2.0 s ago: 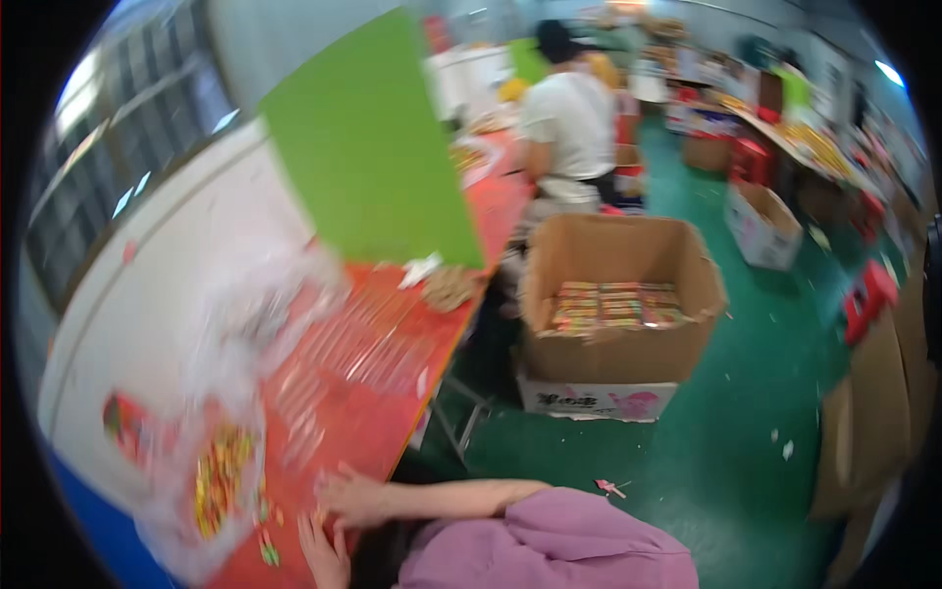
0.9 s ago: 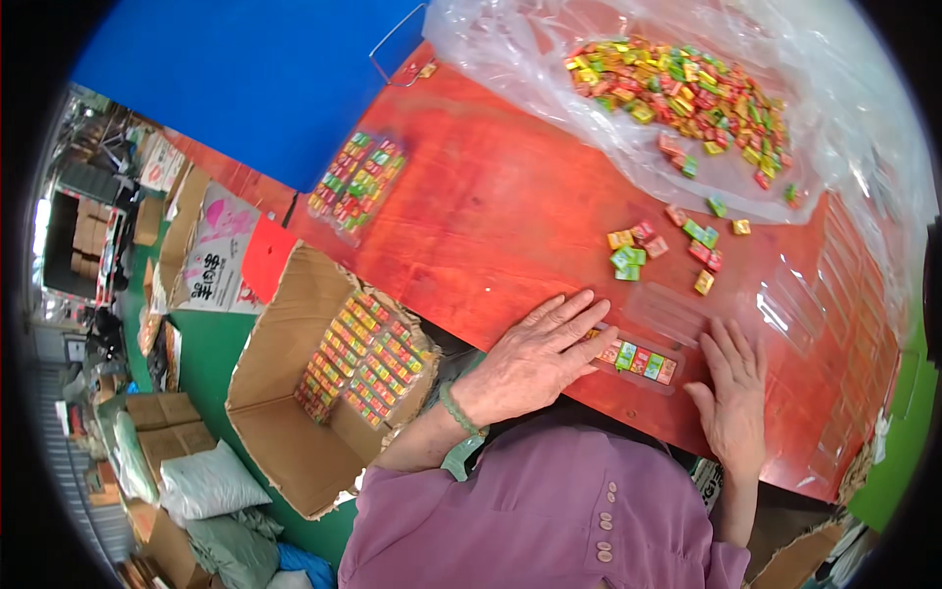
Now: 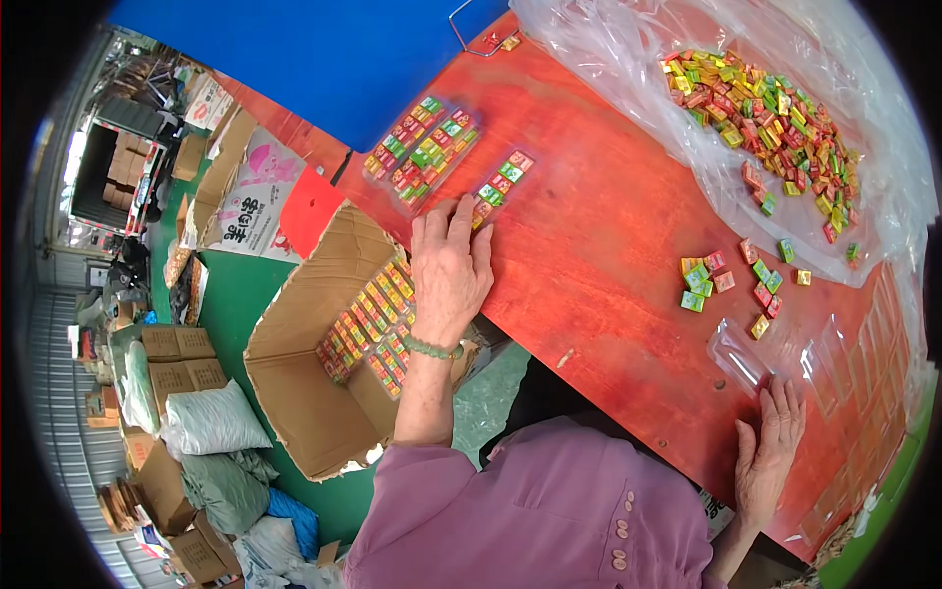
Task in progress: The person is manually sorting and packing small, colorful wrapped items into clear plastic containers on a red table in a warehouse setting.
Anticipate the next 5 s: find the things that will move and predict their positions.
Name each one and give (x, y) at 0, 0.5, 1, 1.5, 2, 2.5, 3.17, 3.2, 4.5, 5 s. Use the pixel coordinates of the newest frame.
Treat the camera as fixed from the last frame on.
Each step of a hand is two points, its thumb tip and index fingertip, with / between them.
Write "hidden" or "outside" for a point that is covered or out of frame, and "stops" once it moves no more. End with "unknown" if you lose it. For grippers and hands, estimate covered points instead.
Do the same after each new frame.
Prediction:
clear tray filled with candies: (499, 186) (486, 189) (483, 190) (487, 182) (478, 190) (435, 149) (410, 148) (410, 148) hidden hidden
clear plastic tray: (742, 358) (742, 358) (742, 358) (742, 358) (742, 358) (742, 358) (733, 358) (732, 358) (690, 370) (691, 373)
left hand: (481, 229)/(467, 197) (466, 230)/(455, 198) (446, 210)/(409, 178) (481, 224)/(459, 187) (474, 225)/(461, 190) (416, 185)/(410, 154) (381, 173)/(383, 155) (378, 174)/(380, 156) (686, 296)/(705, 253) (680, 298)/(707, 264)
right hand: (747, 424)/(767, 388) (742, 421)/(762, 385) (748, 420)/(762, 391) (748, 421)/(762, 393) (750, 426)/(763, 395) (749, 425)/(762, 392) (753, 423)/(763, 390) (754, 424)/(764, 390) (697, 415)/(711, 394) (734, 336)/(746, 318)

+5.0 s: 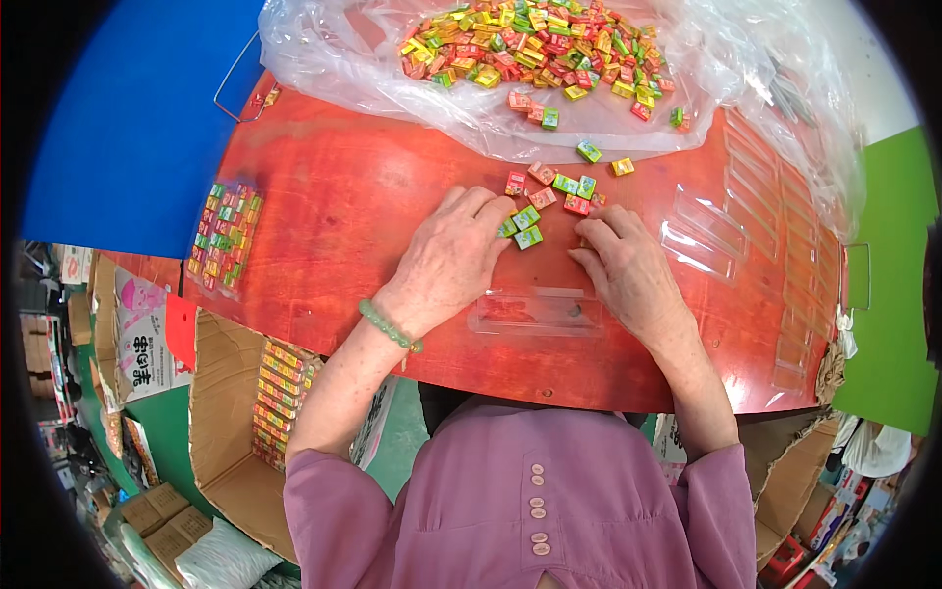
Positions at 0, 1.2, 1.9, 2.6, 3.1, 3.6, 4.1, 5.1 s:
green wrapped candy: (506, 227) (512, 239) (492, 233) (503, 188) hidden hidden hidden (469, 221)
green wrapped candy: (525, 216) (525, 216) (525, 216) (525, 216) (525, 216) (525, 216) (520, 236) (522, 219)
red wrapped candy: (515, 183) (515, 183) (515, 183) (515, 183) (514, 196) hidden hidden (486, 218)
pink wrapped candy: (543, 197) (543, 197) (547, 223) (545, 203) (530, 200) (505, 208) (489, 216) (505, 220)
left hand: (501, 247)/(509, 204) (494, 258)/(496, 221) (487, 249)/(490, 216) (501, 199)/(501, 177) (516, 214)/(514, 186) (506, 217)/(492, 208) (488, 227)/(478, 210) (481, 244)/(474, 191)
right hand: (579, 254)/(582, 231) (572, 218)/(551, 204) (557, 234)/(554, 208) (549, 213)/(546, 190) (533, 209)/(528, 187) (563, 227)/(541, 201) (554, 252)/(528, 230) (598, 213)/(593, 184)

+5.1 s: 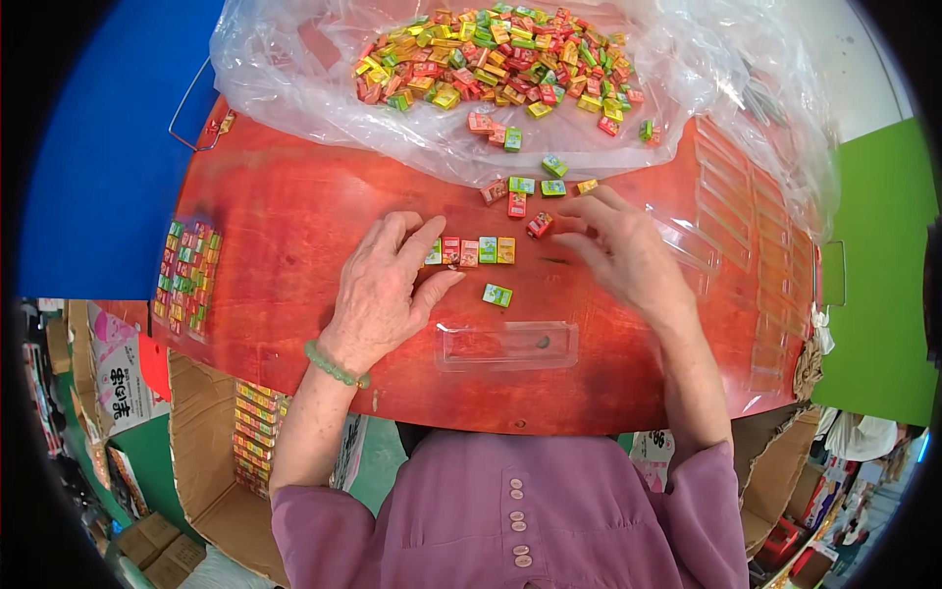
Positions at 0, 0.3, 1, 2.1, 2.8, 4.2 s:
green wrapped candy: (434, 252) (437, 250) hidden hidden (477, 351) (477, 351)
green wrapped candy: (487, 250) (487, 250) (494, 248) (527, 351) hidden (530, 346)
red wrapped candy: (450, 250) (450, 250) hidden hidden (492, 353) hidden
pink wrapped candy: (469, 252) (469, 252) (476, 248) (510, 354) (510, 351) (513, 342)
orange wrapped candy: (506, 250) (506, 250) hidden hidden (544, 346) (550, 338)
red wrapped candy: (540, 224) (548, 231) hidden hidden hidden (566, 338)
left hand: (447, 274)/(438, 220) (448, 276)/(440, 221) (471, 261)/(467, 234) (487, 383)/(500, 334) (478, 403)/(475, 349) (469, 392)/(457, 346)
right hand: (567, 236)/(562, 206) (553, 243)/(546, 215) (501, 259)/(503, 234) (535, 374)/(538, 342) (520, 433)/(512, 359) (495, 438)/(482, 357)

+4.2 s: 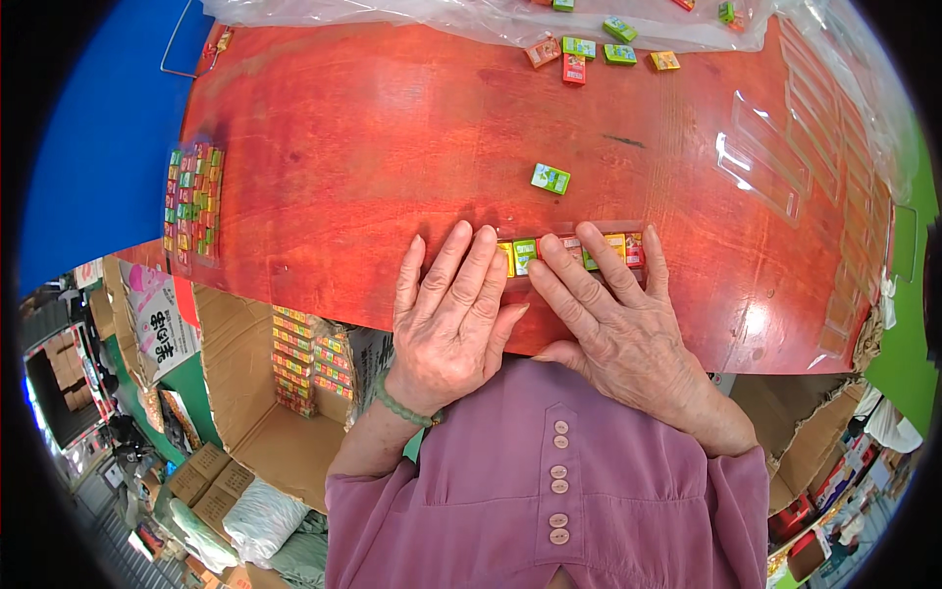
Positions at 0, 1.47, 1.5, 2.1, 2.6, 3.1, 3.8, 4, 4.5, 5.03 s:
clear plastic tray: (571, 255) (268, 188) stops
clear plastic tray: (758, 169) (733, 187) (743, 187) (738, 211) stops
green wrapped candy: (551, 178) (551, 178) (551, 178) (551, 178) (551, 178) (551, 178) (551, 178) (551, 178) (582, 311) (578, 303)
handful of colorful wrapped candies: hidden hidden hidden outside (586, 68) (570, 126) (591, 126) stops
orange wrapped candy: hidden hidden hidden hidden hidden hidden hidden hidden (610, 248) (628, 270)
left hand: (513, 308)/(499, 251) (447, 89)/(435, 31) (469, 65)/(458, 7) outside (538, 79)/(569, 15) (509, 159)/(547, 101) (538, 248)/(546, 177) (542, 291)/(549, 238) (539, 315)/(554, 295) (557, 312)/(557, 299)
right hand: (541, 364)/(530, 266) (727, 207)/(746, 147) (727, 190)/(740, 129) outside (596, 88)/(583, 34) (613, 190)/(601, 145) (657, 278)/(649, 239) (650, 262)/(654, 217) (611, 301)/(620, 266) (628, 286)/(629, 258)

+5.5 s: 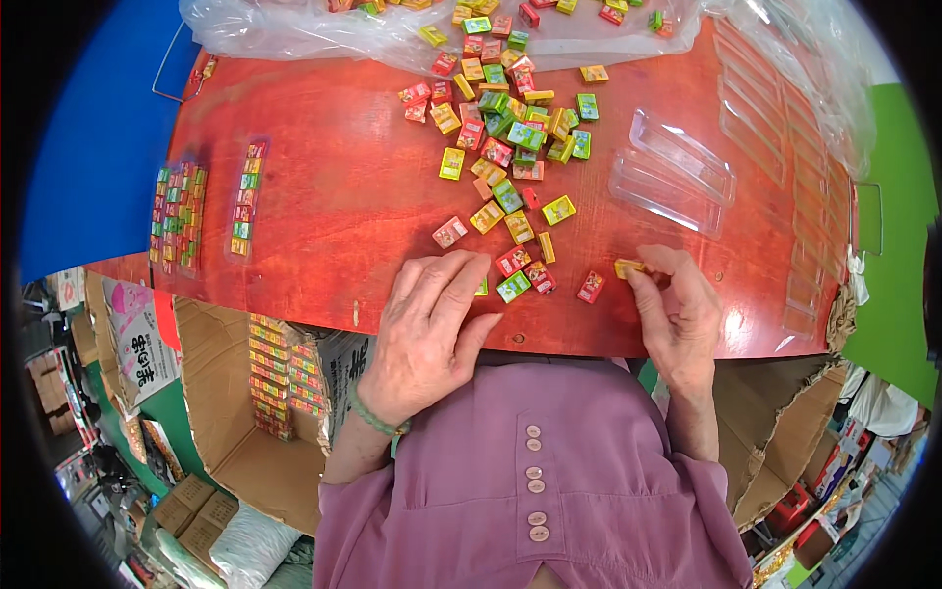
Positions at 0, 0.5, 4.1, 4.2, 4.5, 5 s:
green wrapped candy: (480, 286) (495, 297) (479, 272) (481, 275) stops
orange wrapped candy: (630, 268) (613, 288) (606, 286) (607, 288) hidden hidden
left hand: (486, 313)/(484, 262) (500, 315)/(494, 263) (483, 289)/(486, 246) (485, 287)/(490, 241) (495, 285)/(527, 238) (511, 303)/(527, 264)
right hand: (628, 279)/(632, 265) (599, 309)/(601, 259) (590, 307)/(604, 252) (588, 305)/(601, 251) (583, 293)/(579, 250) (580, 298)/(576, 257)

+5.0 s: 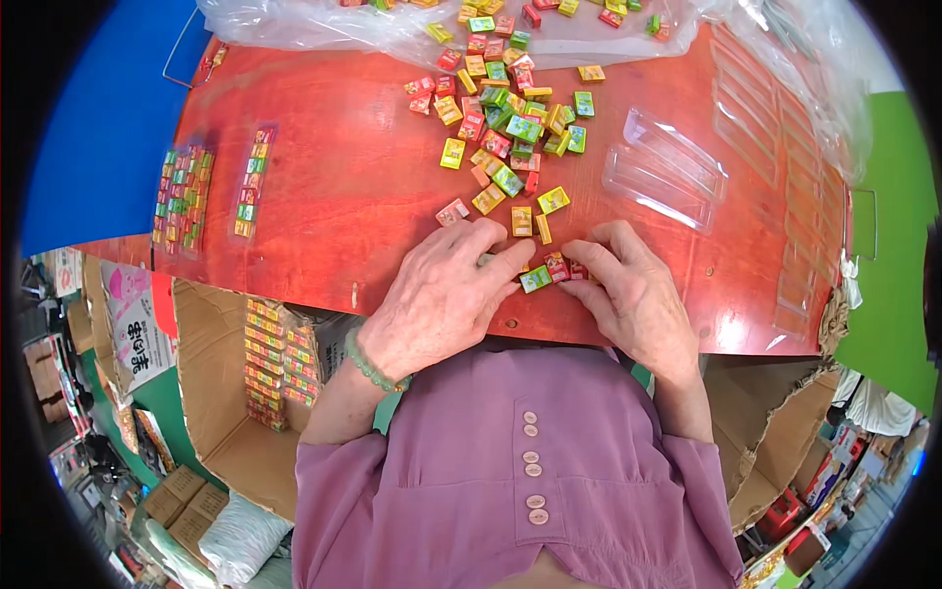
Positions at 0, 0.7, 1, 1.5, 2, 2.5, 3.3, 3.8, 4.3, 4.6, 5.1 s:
green wrapped candy: (536, 278) (536, 278) (536, 278) (536, 278) (543, 275) (537, 259) (521, 272) (518, 263) (523, 257) stops
green wrapped candy: (484, 261) hidden hidden hidden (495, 274) (488, 262) (478, 282) (480, 281) (487, 281) hidden hidden
red wrapped candy: (516, 253) (508, 263) (504, 267) (505, 277) hidden hidden hidden hidden hidden hidden (511, 285)
red wrapped candy: (556, 267) (556, 267) (556, 267) (556, 267) (565, 266) (556, 285) (541, 284) (530, 275) (531, 283) (533, 278) (554, 269)
red wrapped candy: (577, 269) (601, 246) (611, 236) (614, 265) hidden hidden (592, 279) hidden hidden hidden hidden
orange wrapped candy: (543, 228) (546, 230) (591, 232) (596, 260) (583, 266) (575, 284) (574, 275) hidden hidden hidden (577, 274)
left hand: (506, 289)/(522, 250) (505, 297)/(516, 237) (486, 300)/(508, 249) (497, 296)/(502, 253) (528, 292)/(531, 251) (511, 277)/(525, 245) (507, 291)/(514, 258) (510, 281)/(510, 252) (515, 278)/(510, 250) (520, 280)/(510, 253) (521, 310)/(507, 256)
right hand: (573, 287)/(570, 247) (558, 246)/(545, 210) (604, 252)/(600, 222) (605, 282)/(605, 244) (592, 281)/(580, 242) (579, 306)/(574, 264) (563, 299)/(575, 245) (556, 297)/(556, 258) (554, 300)/(542, 253) (549, 299)/(551, 255) (560, 291)/(576, 252)

